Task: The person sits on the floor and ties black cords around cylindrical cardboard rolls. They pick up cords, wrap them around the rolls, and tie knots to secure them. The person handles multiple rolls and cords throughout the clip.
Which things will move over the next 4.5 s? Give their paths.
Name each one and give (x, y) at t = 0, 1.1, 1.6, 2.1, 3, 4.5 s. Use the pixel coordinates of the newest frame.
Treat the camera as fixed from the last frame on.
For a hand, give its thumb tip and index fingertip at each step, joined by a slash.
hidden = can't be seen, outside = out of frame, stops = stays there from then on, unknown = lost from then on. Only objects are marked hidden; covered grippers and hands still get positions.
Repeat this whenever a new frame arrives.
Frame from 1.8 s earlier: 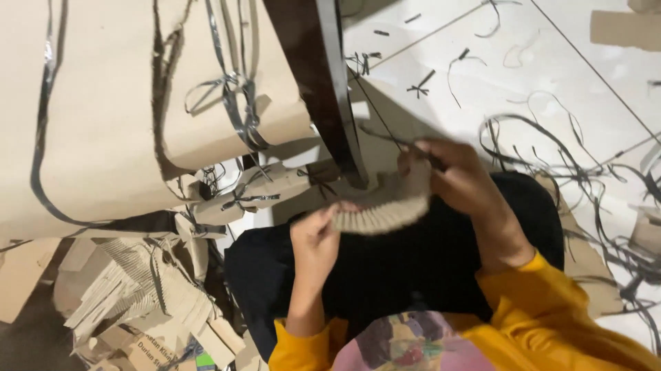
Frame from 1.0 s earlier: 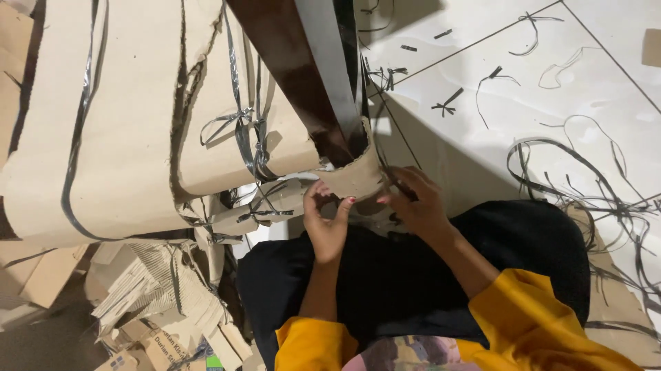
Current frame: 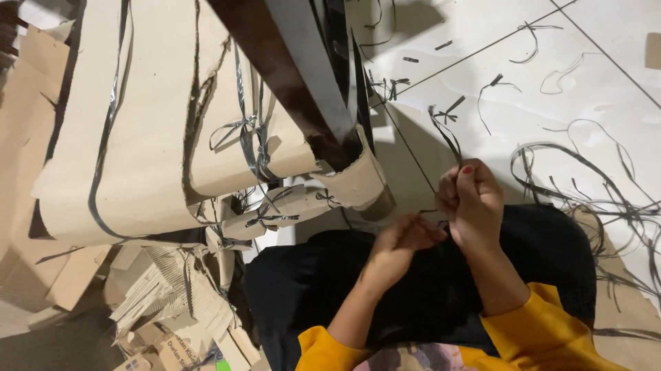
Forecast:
black plastic cord: (456, 159) (397, 142) (406, 129) (387, 139) (386, 154) (385, 162)
left hand: (435, 230)/(442, 230) (352, 216)/(364, 223) (331, 223)/(343, 231) (319, 218)/(321, 211) (311, 222)/(307, 208) (312, 219)/(305, 205)
right hand: (474, 164)/(457, 174) (457, 135)/(458, 132) (486, 113)/(483, 114) (415, 139)/(406, 128) (410, 150)/(404, 151) (398, 163)/(396, 164)

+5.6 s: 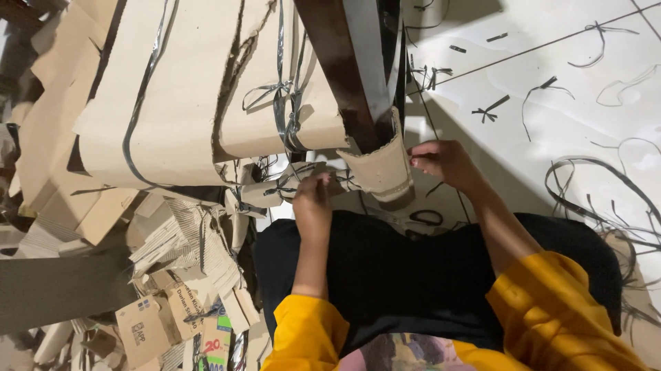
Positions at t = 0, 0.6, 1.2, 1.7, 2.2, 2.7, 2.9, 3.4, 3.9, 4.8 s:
small corrugated cardboard piece: (381, 170) (381, 170) (380, 153) (378, 148) (379, 146) (381, 143) (382, 145) (383, 145) (400, 155) (400, 155)
black plastic cord: (409, 153) (409, 137) (408, 143) (377, 163) (379, 159) (409, 150) (412, 158) (391, 158) (379, 161) (385, 162)
left hand: (331, 177)/(328, 177) (288, 195)/(291, 199) (300, 214)/(306, 220) (324, 241)/(330, 243) (423, 224)/(421, 221) (392, 157)/(397, 153) (398, 160)/(402, 156) (390, 160)/(390, 165) (372, 160)/(361, 155) (342, 187)/(351, 189)
right hand: (411, 159)/(412, 149) (417, 155)/(415, 134) (361, 155)/(410, 119) (371, 141)/(397, 134) (391, 195)/(379, 164) (406, 175)/(440, 145) (398, 188)/(433, 168) (397, 174)/(392, 161) (389, 162)/(381, 163) (391, 167)/(397, 172)

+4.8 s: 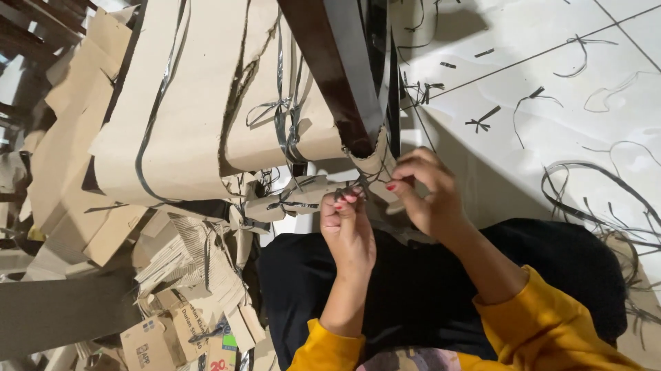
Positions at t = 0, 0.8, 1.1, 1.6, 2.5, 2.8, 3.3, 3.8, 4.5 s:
left hand: (339, 200)/(348, 201) (314, 184)/(312, 186) (355, 189)/(351, 178) (369, 166)/(375, 179) (377, 169)/(382, 171) (376, 178)/(380, 164) (369, 178)/(370, 178) (373, 173)/(373, 173) (345, 182)/(346, 187)
right hand: (384, 179)/(390, 183) (402, 143)/(399, 149) (398, 151)/(395, 160) (409, 159)/(414, 165) (382, 171)/(385, 162) (384, 166)/(381, 168) (387, 166)/(376, 166) (380, 169)/(376, 171) (425, 151)/(435, 143)

